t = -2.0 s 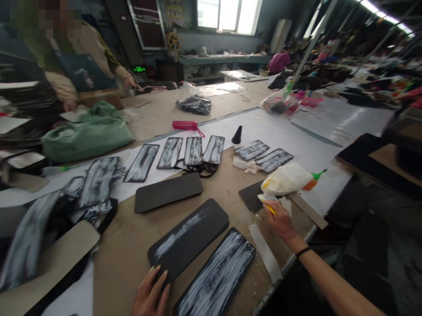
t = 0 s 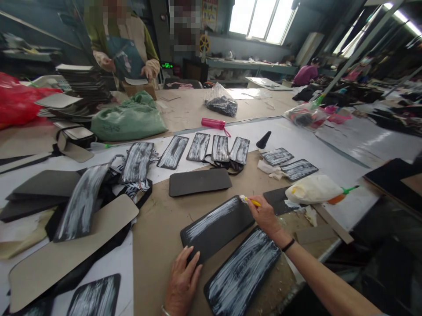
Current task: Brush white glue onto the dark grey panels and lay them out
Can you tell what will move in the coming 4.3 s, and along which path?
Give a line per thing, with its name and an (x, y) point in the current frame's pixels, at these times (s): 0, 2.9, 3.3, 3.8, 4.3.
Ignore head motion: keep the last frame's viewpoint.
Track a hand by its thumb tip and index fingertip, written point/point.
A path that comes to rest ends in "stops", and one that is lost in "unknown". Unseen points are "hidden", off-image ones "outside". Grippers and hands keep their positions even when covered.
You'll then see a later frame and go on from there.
yellow-handled glue brush: (251, 202) (300, 221) (219, 259) (245, 234) (266, 224)
left hand: (197, 266)/(199, 254) (193, 270)/(194, 260) (192, 269)/(194, 259) (189, 271)/(194, 260) (192, 265)/(189, 255)
right hand: (249, 201)/(247, 201) (302, 216)/(295, 218) (221, 252)/(220, 251) (247, 228)/(246, 229) (266, 226)/(262, 222)

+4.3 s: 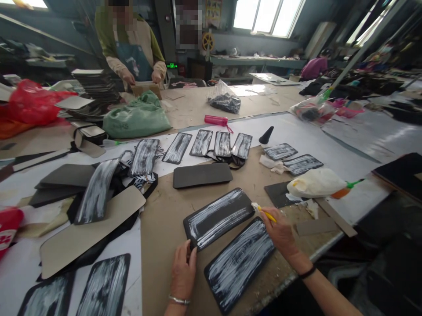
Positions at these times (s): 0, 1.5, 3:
yellow-handled glue brush: (264, 212) (242, 209) (225, 228)
left hand: (194, 248)/(191, 240) (195, 238)/(191, 242) (194, 239)/(190, 242)
right hand: (264, 214)/(261, 211) (243, 207)/(243, 208) (225, 233)/(219, 227)

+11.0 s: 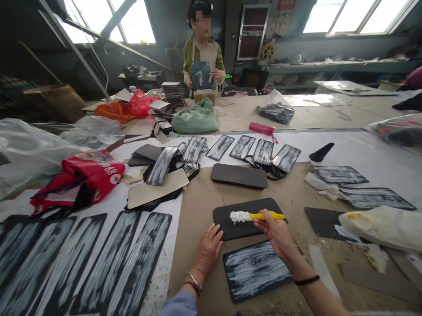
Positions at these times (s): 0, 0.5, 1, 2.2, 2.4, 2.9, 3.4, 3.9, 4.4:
yellow-handled glue brush: (256, 216) (237, 210) (284, 206) (236, 240) (252, 234) (304, 226) (252, 223) (302, 215) (237, 212)
right hand: (262, 209)/(262, 212) (240, 203)/(242, 206) (288, 199)/(288, 204) (239, 241)/(236, 239) (257, 231)/(256, 232) (306, 222)/(304, 224) (257, 218)/(257, 219) (302, 210)/(302, 214) (242, 206)/(242, 209)

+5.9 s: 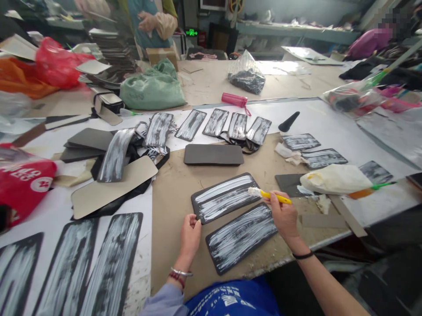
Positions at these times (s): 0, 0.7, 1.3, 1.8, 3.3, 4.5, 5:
yellow-handled glue brush: (269, 196) (257, 195) (246, 203) (247, 204) (273, 191) hidden hidden
dark grey rounded panel: (226, 197) (226, 197) (229, 195) (229, 195) (227, 199) (161, 173) (149, 183)
left hand: (200, 220)/(197, 217) (203, 218)/(198, 216) (198, 225)/(201, 214) (201, 211)/(200, 214) (201, 216)/(197, 220) (155, 203)/(150, 202) (154, 212)/(149, 213)
right hand: (270, 194)/(269, 194) (255, 200)/(250, 196) (244, 207)/(240, 202) (246, 209)/(241, 204) (275, 190)/(272, 191) unknown

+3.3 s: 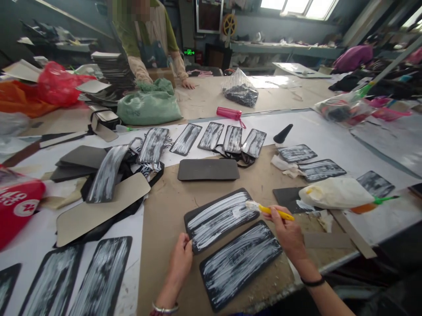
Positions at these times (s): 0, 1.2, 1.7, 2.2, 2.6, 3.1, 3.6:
yellow-handled glue brush: (269, 211) hidden hidden (254, 209) (243, 214) (209, 213) hidden
dark grey rounded panel: (222, 219) (150, 193) (136, 205) (135, 208) (144, 201) stops
left hand: (194, 240)/(189, 245) (144, 226)/(138, 226) (143, 236)/(137, 238) (148, 241)/(144, 242) (182, 248)/(178, 238) (196, 245)/(196, 235) (195, 245)/(196, 235)

